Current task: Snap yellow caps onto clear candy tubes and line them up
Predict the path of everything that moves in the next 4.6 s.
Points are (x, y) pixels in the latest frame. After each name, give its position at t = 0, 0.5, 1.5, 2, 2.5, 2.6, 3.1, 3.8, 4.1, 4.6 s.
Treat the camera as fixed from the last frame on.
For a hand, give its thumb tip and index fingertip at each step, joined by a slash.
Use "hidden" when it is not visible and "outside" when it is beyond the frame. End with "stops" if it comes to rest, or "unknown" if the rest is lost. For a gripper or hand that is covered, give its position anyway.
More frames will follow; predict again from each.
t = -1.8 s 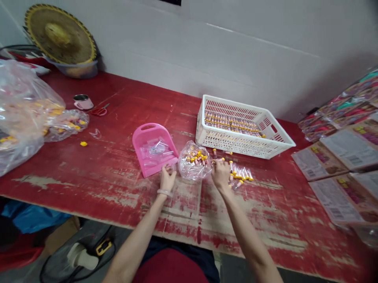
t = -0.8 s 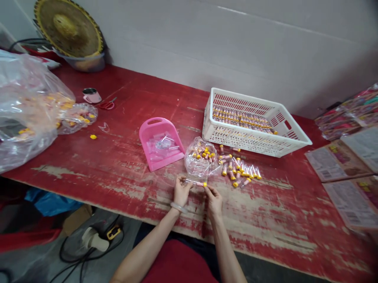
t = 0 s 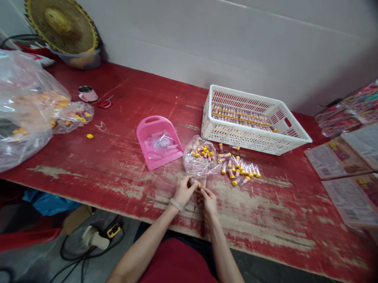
clear plastic tube: (193, 182) hidden hidden (203, 182) (204, 180) (203, 182) (202, 187) (198, 188) hidden hidden
yellow cap with pink stick: (200, 186) (196, 182) (194, 179) (196, 184) (197, 182) (196, 184) (196, 188) (191, 192) (197, 192) (200, 188)
left hand: (198, 183)/(196, 178) (194, 186)/(199, 178) (191, 186)/(195, 177) (185, 189)/(188, 182) (185, 188)/(187, 183) (188, 188)/(190, 183) (193, 190)/(194, 185) (184, 186)/(186, 182) (193, 191)/(196, 190) (185, 186)/(185, 182)
right hand: (202, 188)/(200, 186) (197, 183)/(196, 178) (196, 186)/(195, 179) (203, 181)/(207, 178) (201, 181)/(207, 177) (203, 181)/(209, 178) (212, 172)/(211, 182) (207, 173)/(204, 184) (214, 175)/(214, 186) (210, 174)/(209, 185)

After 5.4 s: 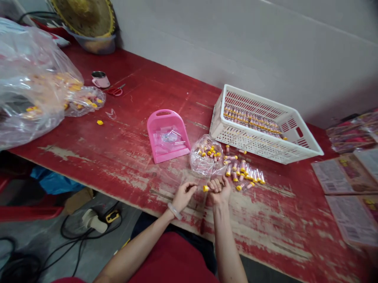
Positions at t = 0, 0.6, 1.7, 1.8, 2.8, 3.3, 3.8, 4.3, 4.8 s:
yellow cap with pink stick: (206, 189) (208, 196) (199, 187) (197, 187) hidden hidden hidden hidden hidden
left hand: (197, 186)/(198, 185) (207, 195)/(205, 197) (200, 187)/(201, 192) (197, 187)/(197, 191) (223, 196)/(220, 195) unknown
right hand: (223, 174)/(222, 185) (228, 176)/(227, 187) (219, 184)/(219, 183) (211, 188)/(211, 184) (190, 182)/(191, 180) unknown

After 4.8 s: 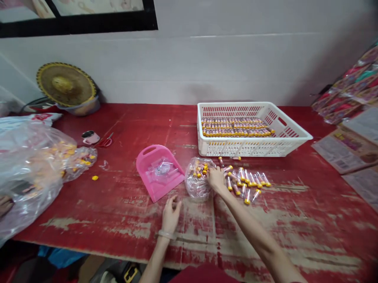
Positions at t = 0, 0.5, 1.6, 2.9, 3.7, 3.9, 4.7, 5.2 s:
clear plastic tube: (177, 200) (194, 200) (195, 209) (195, 207) hidden hidden hidden hidden
yellow cap with pink stick: hidden (210, 193) (202, 209) hidden hidden hidden hidden hidden
left hand: (178, 201)/(177, 196) (195, 202)/(194, 198) (197, 207)/(195, 207) (198, 209)/(197, 205) (168, 186)/(168, 179) (164, 180)/(164, 178) (195, 195)/(187, 192) (198, 201)/(190, 196)
right hand: (208, 171)/(208, 174) (209, 193)/(210, 195) (204, 211)/(202, 212) (214, 204)/(214, 200) (232, 184)/(232, 178) (235, 174)/(234, 169) (210, 197)/(210, 196) (205, 202)/(207, 204)

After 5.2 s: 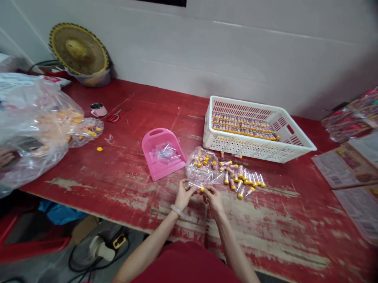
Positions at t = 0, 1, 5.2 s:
left hand: (197, 186)/(188, 181) (194, 195)/(195, 191) unknown
right hand: (202, 188)/(204, 190) (204, 191)/(204, 192) (188, 198)/(191, 197)

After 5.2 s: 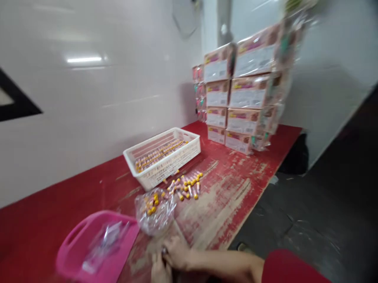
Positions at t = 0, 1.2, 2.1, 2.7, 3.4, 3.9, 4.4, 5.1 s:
clear plastic tube: hidden hidden hidden hidden (143, 272) (153, 253) (149, 252) (155, 255)
yellow cap with pink stick: hidden hidden hidden hidden hidden hidden (168, 239) (164, 246)
right hand: (161, 257)/(163, 251) (183, 192)/(188, 189) (157, 211)/(157, 210) (157, 210)/(157, 210) (158, 210)/(158, 211) (155, 212)/(155, 213) (166, 238)/(167, 238) (162, 244)/(165, 244)

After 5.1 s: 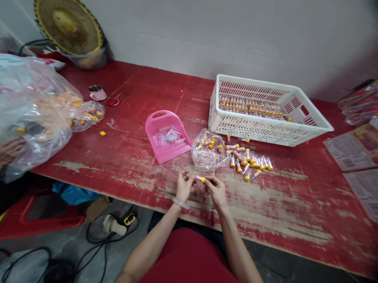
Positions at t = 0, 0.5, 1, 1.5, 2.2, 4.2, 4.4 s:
clear plastic tube: (194, 177) (195, 177) (197, 178) (195, 180) (196, 181) (204, 180) (203, 177)
left hand: (195, 173)/(189, 172) (195, 173)/(189, 172) (199, 177)/(193, 173) (195, 176)/(196, 178) (197, 181)/(197, 178) (209, 184)/(205, 180) (206, 181)/(203, 177)

